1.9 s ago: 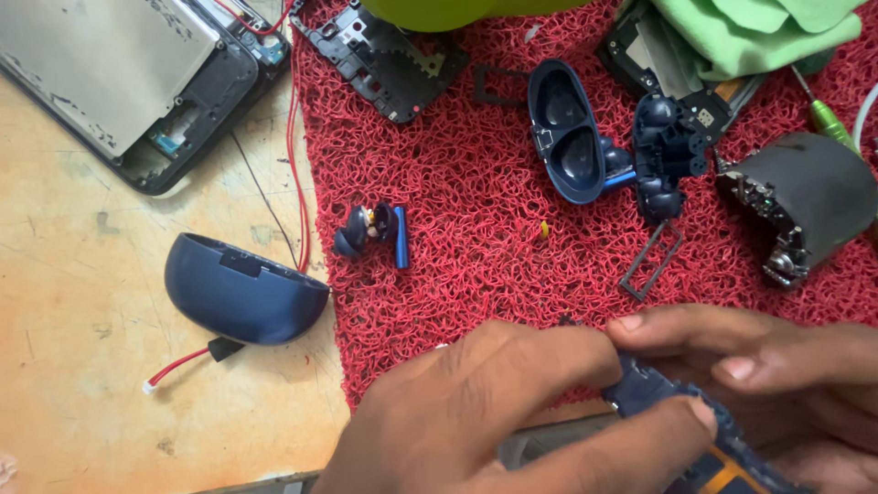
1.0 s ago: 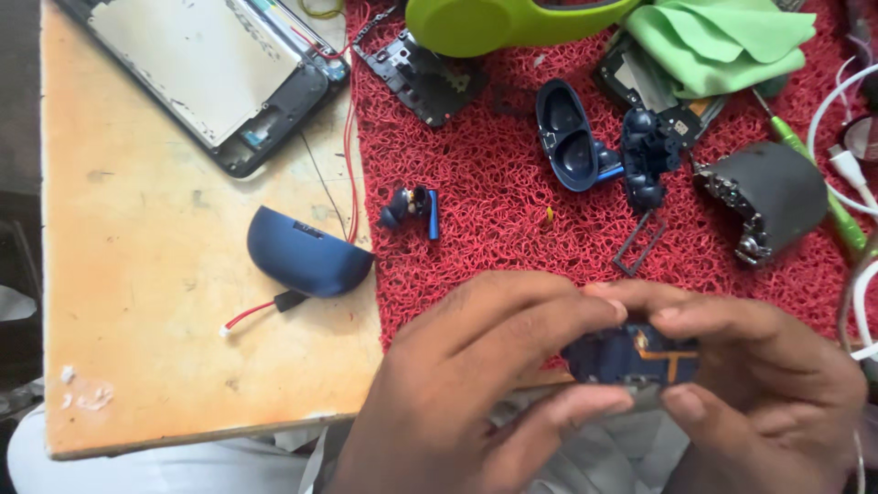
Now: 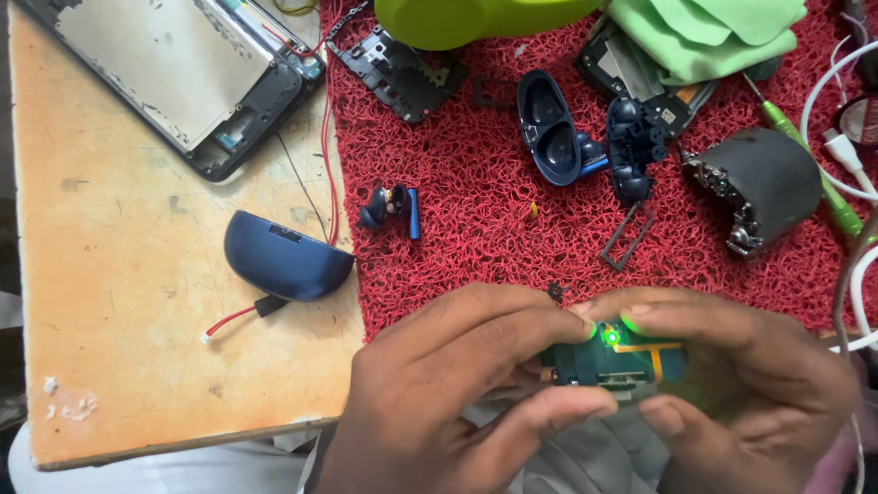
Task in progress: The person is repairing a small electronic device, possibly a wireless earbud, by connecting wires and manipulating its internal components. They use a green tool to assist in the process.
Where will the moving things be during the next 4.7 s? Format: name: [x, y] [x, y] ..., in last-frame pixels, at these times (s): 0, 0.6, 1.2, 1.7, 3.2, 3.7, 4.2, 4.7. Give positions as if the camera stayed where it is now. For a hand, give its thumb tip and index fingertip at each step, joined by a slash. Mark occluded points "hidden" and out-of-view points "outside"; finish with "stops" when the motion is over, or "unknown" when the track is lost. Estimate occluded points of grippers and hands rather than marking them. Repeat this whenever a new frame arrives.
dark blue earbud case inner module with orange ribbon cable: [613, 357] [616, 368] [615, 378] [614, 379] [614, 373] [615, 378] [611, 371] [615, 371]
left hand: [606, 417]/[575, 327] [600, 422]/[578, 340] [612, 429]/[589, 355] [612, 427]/[599, 357] [603, 409]/[597, 352] [590, 393]/[593, 345] [585, 388]/[591, 347] [594, 390]/[600, 343]
right hand: [648, 399]/[645, 324] [641, 380]/[671, 330] [650, 391]/[687, 341] [644, 385]/[686, 335] [627, 382]/[678, 345] [634, 377]/[627, 321] [632, 389]/[647, 353] [625, 370]/[638, 340]

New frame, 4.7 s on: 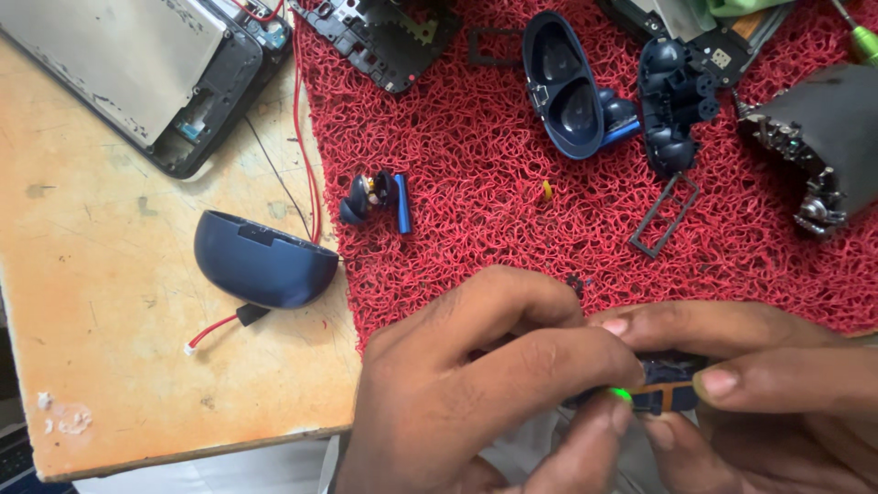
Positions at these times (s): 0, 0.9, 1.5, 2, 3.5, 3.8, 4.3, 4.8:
dark blue earbud case inner module with orange ribbon cable: [645, 384] [636, 377] [611, 367] [613, 366] [619, 376] [625, 376] [626, 377] [635, 400]
left hand: [614, 416]/[621, 362] [606, 416]/[612, 374] [595, 403]/[610, 308] [597, 401]/[613, 305] [596, 410]/[608, 357] [612, 413]/[617, 360] [625, 451]/[626, 350] [634, 469]/[616, 354]
right hand: [662, 373]/[679, 341] [650, 405]/[638, 321] [698, 380]/[612, 343] [640, 399]/[706, 334] [636, 403]/[702, 333] [647, 390]/[712, 327] [659, 385]/[709, 322] [682, 428]/[747, 363]

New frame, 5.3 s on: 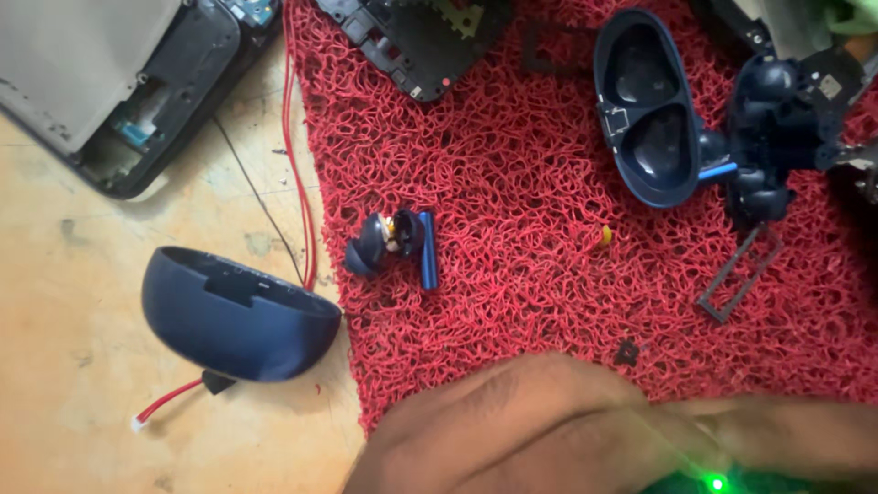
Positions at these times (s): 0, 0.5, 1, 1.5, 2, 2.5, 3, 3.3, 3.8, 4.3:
dark blue earbud case inner module with orange ribbon cable: [713, 486] [714, 480] [699, 446] [697, 426] [707, 438] [640, 473] outside [627, 486] [618, 475] [631, 474]
left hand: [622, 463]/[654, 424] [642, 492]/[675, 430] outside/[673, 414] outside/[679, 380] outside/[725, 422] outside/[679, 449] outside outside outside outside
right hand: [779, 468]/[713, 394] [791, 451]/[709, 393] [799, 424]/[718, 363] [806, 412]/[709, 348] [739, 455]/[848, 376] [681, 470]/[795, 419] [667, 493]/[776, 475] [665, 471]/[763, 444] [663, 459]/[744, 432] [662, 454]/[741, 426]

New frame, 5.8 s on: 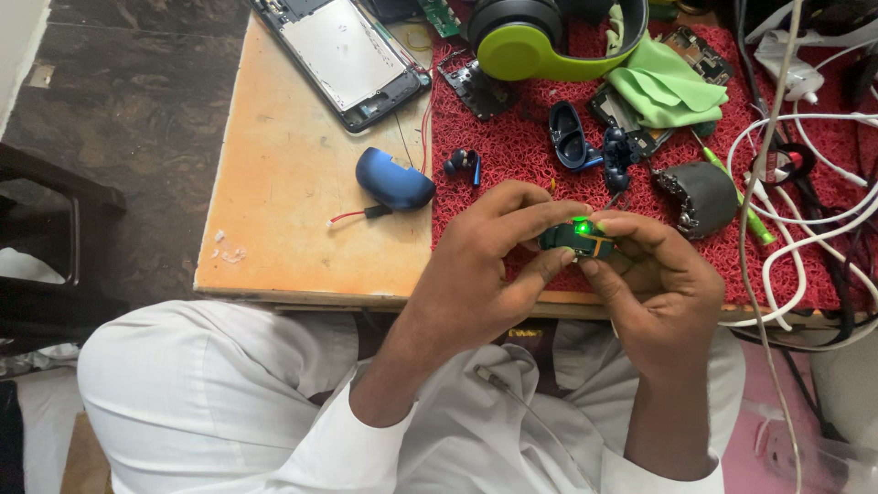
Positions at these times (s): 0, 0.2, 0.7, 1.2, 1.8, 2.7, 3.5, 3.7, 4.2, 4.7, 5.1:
left hand: [564, 259]/[583, 210] [564, 259]/[585, 209] [564, 259]/[582, 211] [562, 260]/[579, 197] [559, 271]/[572, 189] [560, 256]/[569, 182] [563, 260]/[568, 181] [564, 258]/[567, 181] [563, 258]/[566, 181] [564, 258]/[567, 181] [562, 257]/[569, 188]
right hand: [588, 261]/[604, 222] [587, 260]/[605, 220] [589, 259]/[605, 221] [588, 262]/[606, 226] [589, 270]/[624, 225] stops

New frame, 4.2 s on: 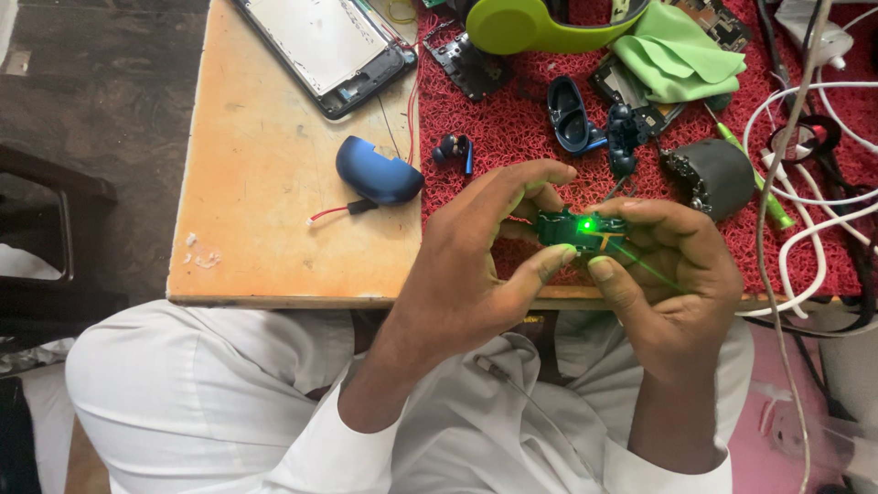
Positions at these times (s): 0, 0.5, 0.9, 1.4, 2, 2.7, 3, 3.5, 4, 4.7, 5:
left hand: [565, 255]/[568, 170] [565, 255]/[568, 169] [563, 254]/[571, 177] [564, 257]/[585, 206] [564, 257]/[589, 204] [565, 250]/[586, 206] [565, 250]/[583, 204] [566, 248]/[583, 206] [569, 246]/[580, 200] [573, 267]/[573, 187] [578, 267]/[576, 198]

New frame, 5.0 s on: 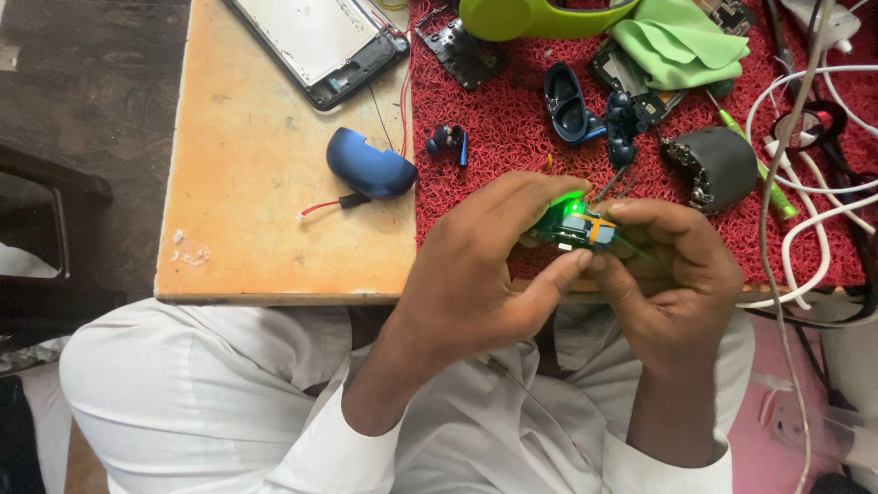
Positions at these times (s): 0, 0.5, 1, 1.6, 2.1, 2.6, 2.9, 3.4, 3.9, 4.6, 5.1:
right hand: [593, 252]/[624, 216] [590, 255]/[625, 210] [596, 251]/[631, 206] [609, 245]/[641, 198] [598, 244]/[629, 207] stops

